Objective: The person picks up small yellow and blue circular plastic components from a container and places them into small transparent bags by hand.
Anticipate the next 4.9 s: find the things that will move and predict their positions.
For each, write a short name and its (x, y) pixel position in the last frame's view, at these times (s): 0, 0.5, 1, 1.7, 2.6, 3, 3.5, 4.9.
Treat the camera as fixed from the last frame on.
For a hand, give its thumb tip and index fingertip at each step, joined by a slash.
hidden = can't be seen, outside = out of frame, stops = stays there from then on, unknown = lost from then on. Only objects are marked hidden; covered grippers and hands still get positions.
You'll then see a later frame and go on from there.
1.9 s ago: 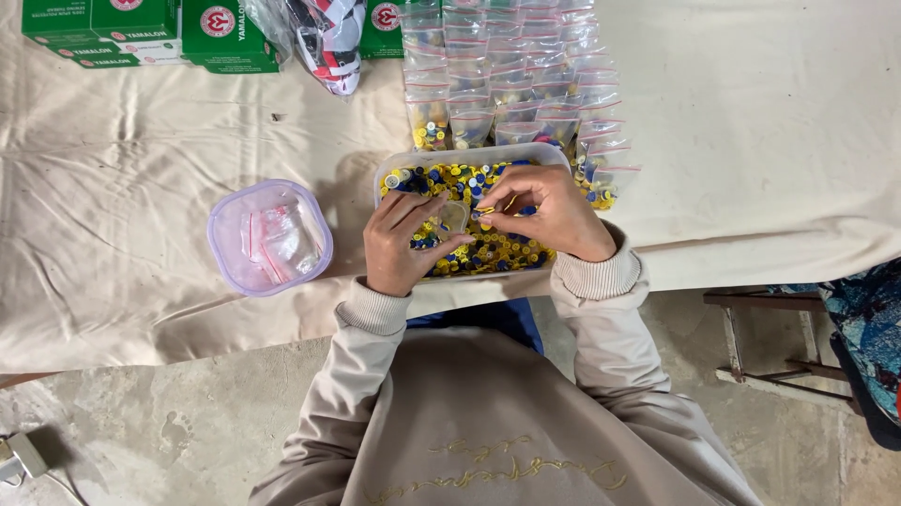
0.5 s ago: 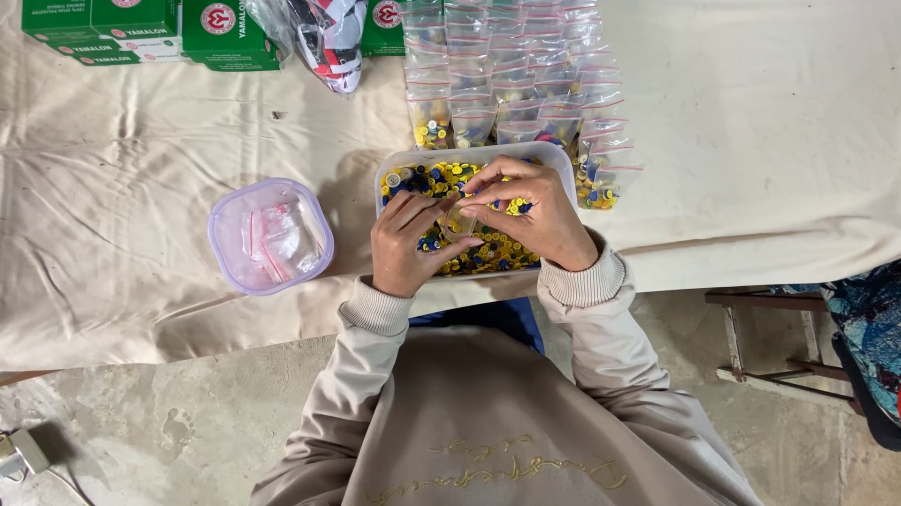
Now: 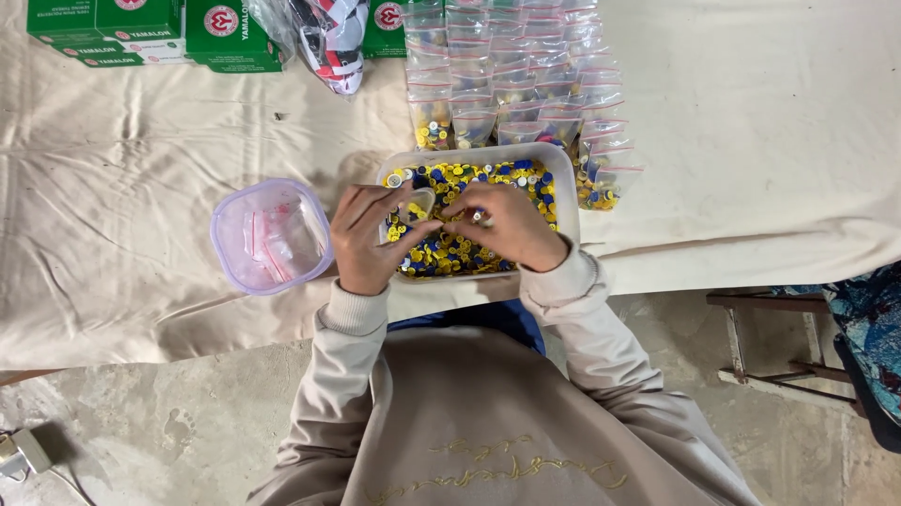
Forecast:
small clear zip bag: (415, 208) (407, 198) (415, 203) (445, 223) (418, 203) (421, 206) (453, 222) (443, 215)
left hand: (437, 216)/(409, 188) (428, 209)/(397, 176) (433, 213)/(405, 179) (463, 231)/(443, 201) (435, 215)/(408, 182) (437, 215)/(410, 185) (470, 232)/(452, 204) (459, 227)/(436, 195)
right hand: (451, 220)/(447, 213) (408, 265)/(408, 248) (438, 259)/(440, 257) (456, 220)/(448, 206) (425, 265)/(429, 255) (452, 254)/(452, 250) (473, 223)/(467, 206) (473, 191)/(472, 181)

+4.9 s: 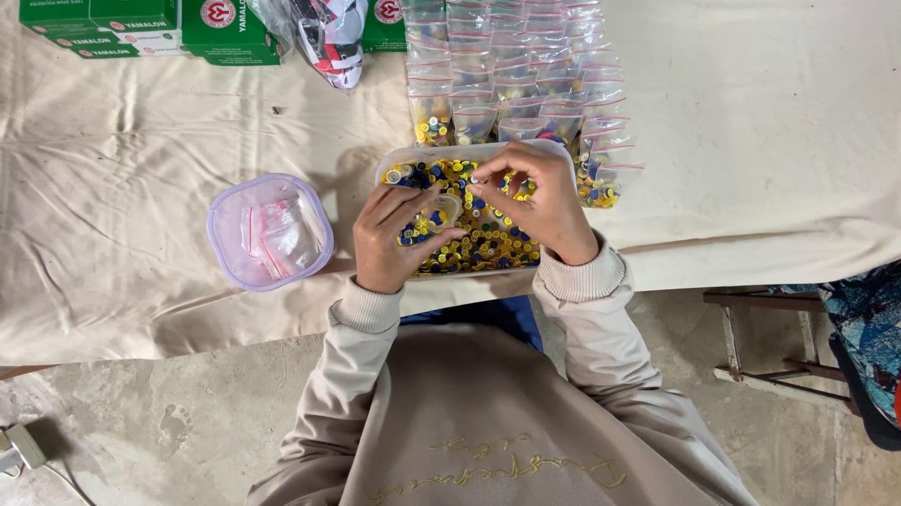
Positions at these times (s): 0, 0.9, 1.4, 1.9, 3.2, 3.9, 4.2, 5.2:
small clear zip bag: (442, 212) (432, 210) (452, 220) (459, 224) (454, 224) (442, 210) (437, 207) (459, 220)
left hand: (458, 223)/(435, 192) (446, 223)/(424, 187) (466, 233)/(446, 203) (474, 235)/(456, 205) (472, 235)/(454, 206) (457, 224)/(434, 190) (453, 219)/(429, 187) (478, 231)/(458, 199)
right hand: (473, 187)/(471, 177) (453, 257)/(452, 254) (494, 214)/(484, 203) (490, 221)/(479, 210) (459, 213)/(459, 206) (471, 233)/(483, 229) (477, 259)/(479, 245) (469, 211)/(469, 200)

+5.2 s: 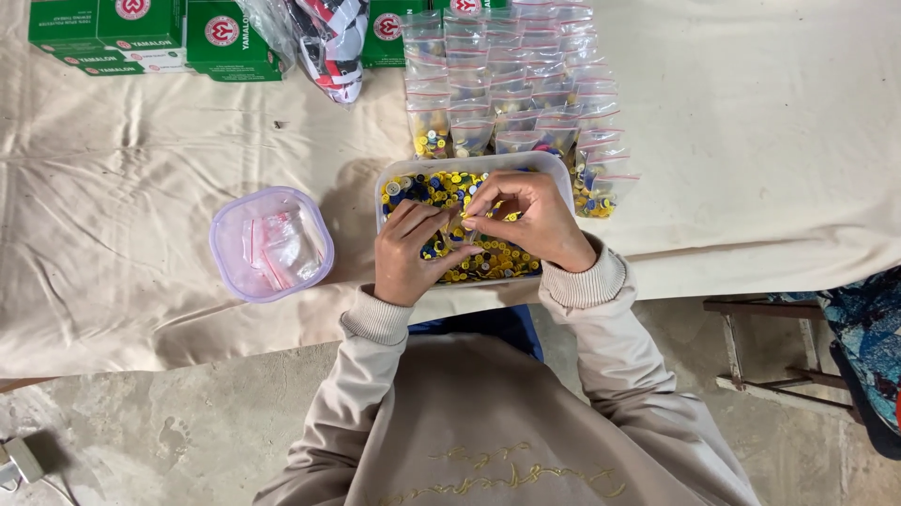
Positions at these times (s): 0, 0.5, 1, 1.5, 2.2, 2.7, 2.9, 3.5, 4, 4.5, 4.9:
small clear zip bag: (456, 231) (456, 231) (455, 230) (410, 206) (439, 224) (460, 234) (457, 233) (454, 230) (460, 226) (470, 208) (472, 221)
left hand: (475, 241)/(455, 211) (474, 241)/(455, 209) (473, 239)/(452, 210) (427, 216)/(398, 191) (456, 235)/(433, 202) (477, 245)/(459, 215) (476, 244)/(455, 215) (470, 235)/(452, 211) (484, 245)/(447, 178) (485, 224)/(488, 196) (484, 225)/(488, 215)
right hand: (466, 223)/(465, 211) (467, 226)/(466, 214) (467, 221)/(466, 207) (436, 268)/(429, 240) (459, 247)/(463, 248) (470, 224)/(465, 214) (465, 224)/(465, 215) (465, 226)/(464, 217) (473, 228)/(471, 226) (485, 198)/(480, 197) (487, 208)/(483, 211)

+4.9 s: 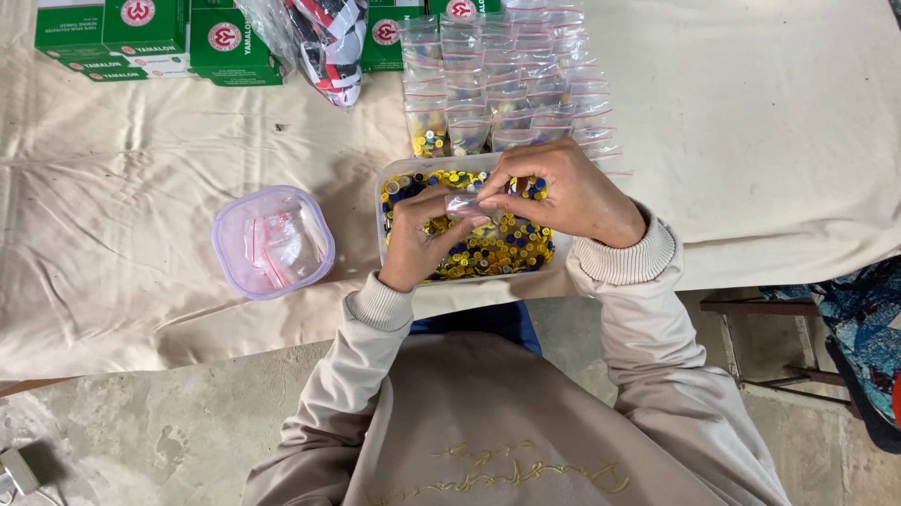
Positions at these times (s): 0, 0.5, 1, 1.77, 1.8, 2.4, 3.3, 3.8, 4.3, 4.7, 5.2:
small clear zip bag: (470, 211) (466, 197) (428, 129) stops
small clear zip bag: hidden hidden hidden hidden hidden (257, 228) (469, 258) (473, 234) (452, 243) (450, 243) (459, 239)
left hand: (482, 217)/(486, 207) (451, 193)/(459, 192) (346, 172)/(335, 137) (249, 243)/(238, 231) (250, 247)/(236, 234) (245, 237)/(240, 231) (442, 258)/(443, 242) (467, 258)/(451, 259) (468, 258)/(468, 263) (464, 250)/(462, 249) (465, 251)/(468, 254)
right hand: (485, 198)/(482, 200) (463, 177)/(454, 176) (425, 112)/(428, 110) (422, 133)/(425, 124) (422, 132)/(425, 124) (432, 115)/(433, 95) (476, 261)/(485, 248) (476, 267)/(484, 243) (481, 261)/(481, 246) (476, 254)/(479, 244) (463, 275)/(471, 233)

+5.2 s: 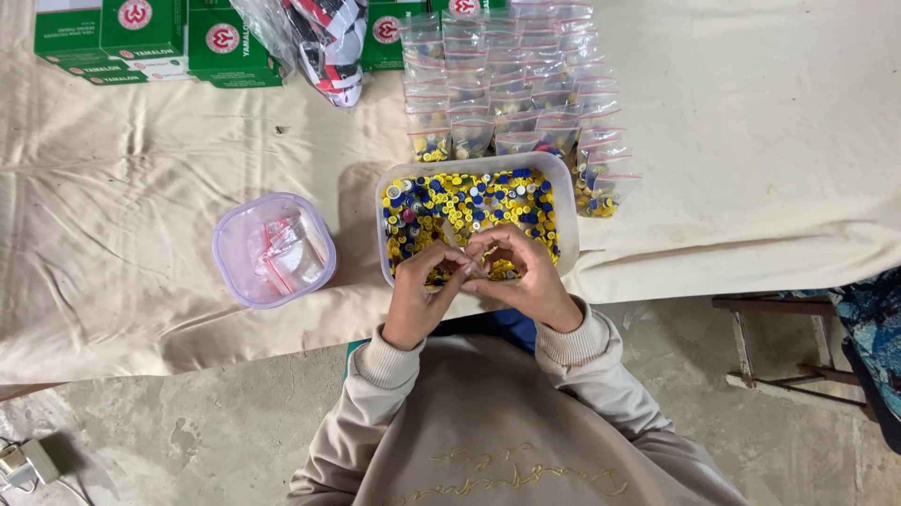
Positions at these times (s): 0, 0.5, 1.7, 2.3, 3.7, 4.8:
small clear zip bag: (460, 247) (446, 254) (466, 253) (458, 244) (453, 251) (399, 235)
left hand: (467, 260)/(469, 263) (473, 269)/(473, 271) (437, 279)/(432, 247) (465, 248)/(462, 229) (475, 260)/(454, 229) (421, 247)/(386, 215)
right hand: (464, 284)/(472, 242) (474, 249)/(462, 249) (487, 260)/(489, 247) (463, 247)/(472, 242) (469, 252)/(465, 239) (439, 212)/(431, 193)

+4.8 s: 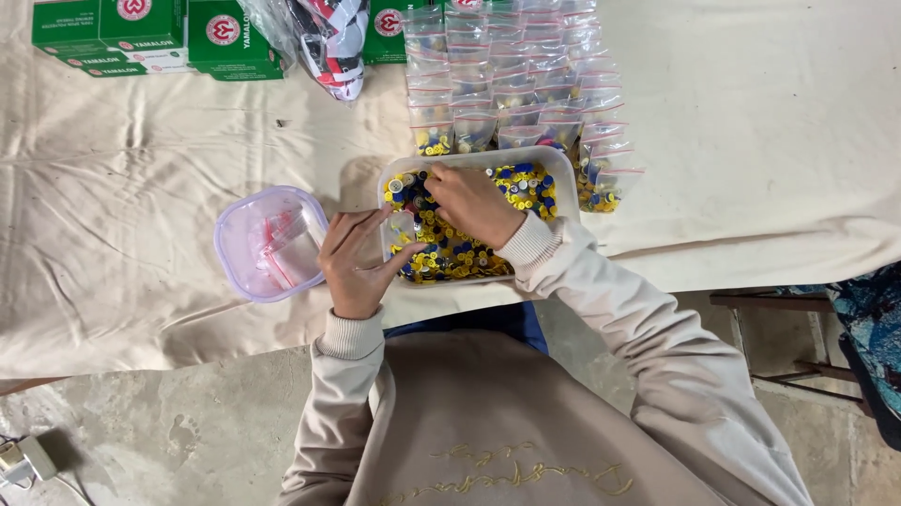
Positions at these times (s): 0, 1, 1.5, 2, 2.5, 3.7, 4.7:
small clear zip bag: (401, 229) (449, 234) (449, 235) (446, 234) (427, 228) (423, 229) (438, 234)
left hand: (423, 241)/(388, 209) (465, 244)/(441, 213) (464, 245)/(440, 212) (463, 244)/(438, 213) (448, 240)/(419, 207) (445, 239)/(414, 208) (457, 241)/(431, 213)
right hand: (440, 207)/(432, 188) (451, 217)/(446, 204) (445, 227)/(444, 214) (447, 220)/(446, 217) (445, 200)/(436, 187) (454, 194)/(450, 188) (437, 220)/(428, 213)

